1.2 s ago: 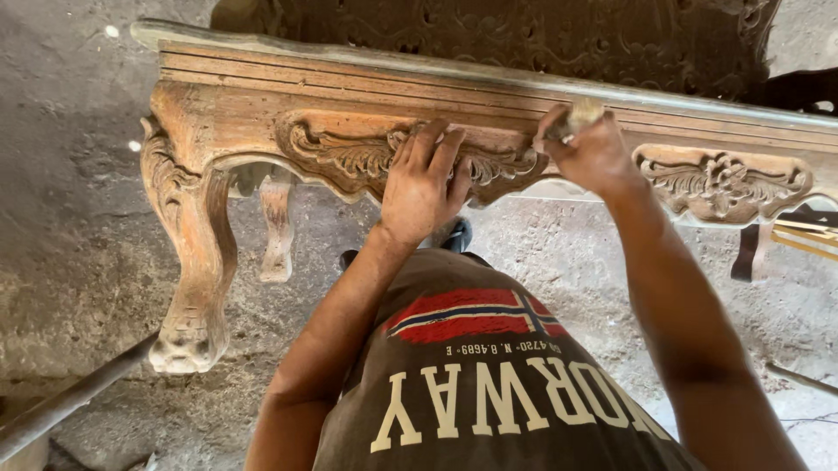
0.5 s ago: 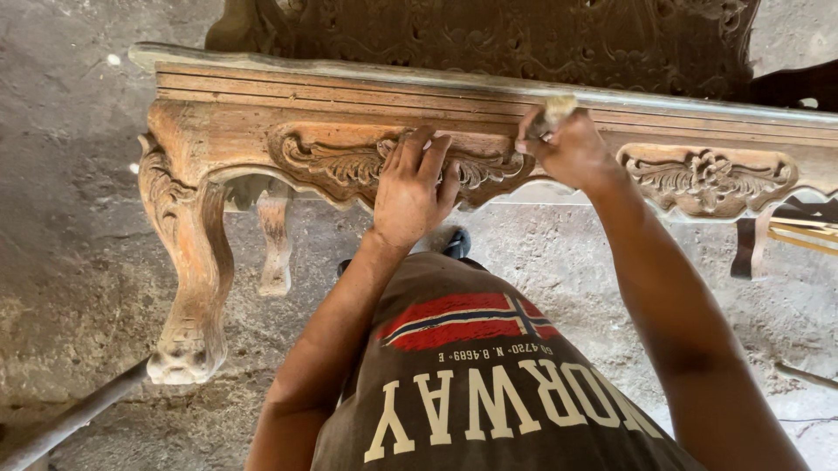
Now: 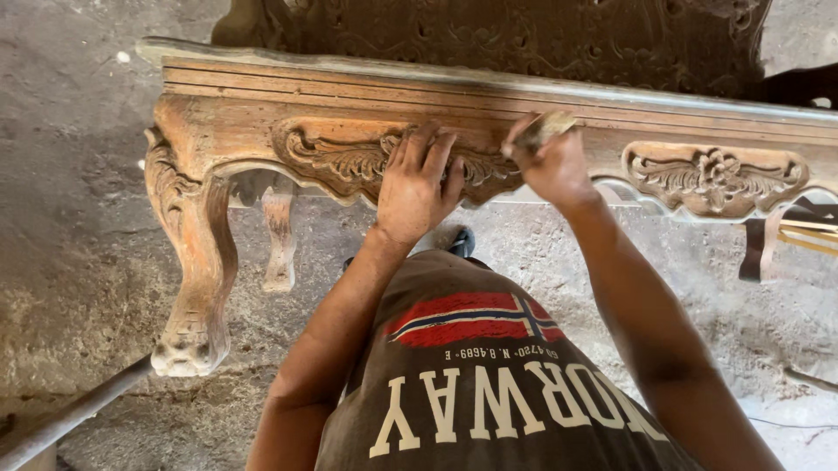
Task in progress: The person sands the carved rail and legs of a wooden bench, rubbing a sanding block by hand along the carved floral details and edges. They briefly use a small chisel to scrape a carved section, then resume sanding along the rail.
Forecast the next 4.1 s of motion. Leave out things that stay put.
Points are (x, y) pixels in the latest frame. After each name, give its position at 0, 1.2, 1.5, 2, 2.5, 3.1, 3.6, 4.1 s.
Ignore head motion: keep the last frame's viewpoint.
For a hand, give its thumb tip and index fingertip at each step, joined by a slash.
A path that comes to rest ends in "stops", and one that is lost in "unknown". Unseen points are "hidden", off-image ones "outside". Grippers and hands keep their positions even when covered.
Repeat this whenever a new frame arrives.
small wooden-handled chisel: (541, 132) (515, 152) (550, 131) (519, 143) (764, 144) (749, 111) outside (824, 124)
left hand: (458, 162)/(449, 132) (452, 160)/(444, 131) (452, 158)/(444, 129) (451, 158)/(446, 132) (448, 165)/(445, 139) (453, 151)/(451, 126) (571, 158)/(579, 111) (564, 159)/(575, 110)
right hand: (525, 137)/(515, 137) (516, 145)/(511, 134) (538, 128)/(538, 120) (507, 179)/(514, 176) (716, 143)/(711, 144) (715, 113)/(701, 125) (824, 106)/(822, 106) (775, 124)/(764, 137)

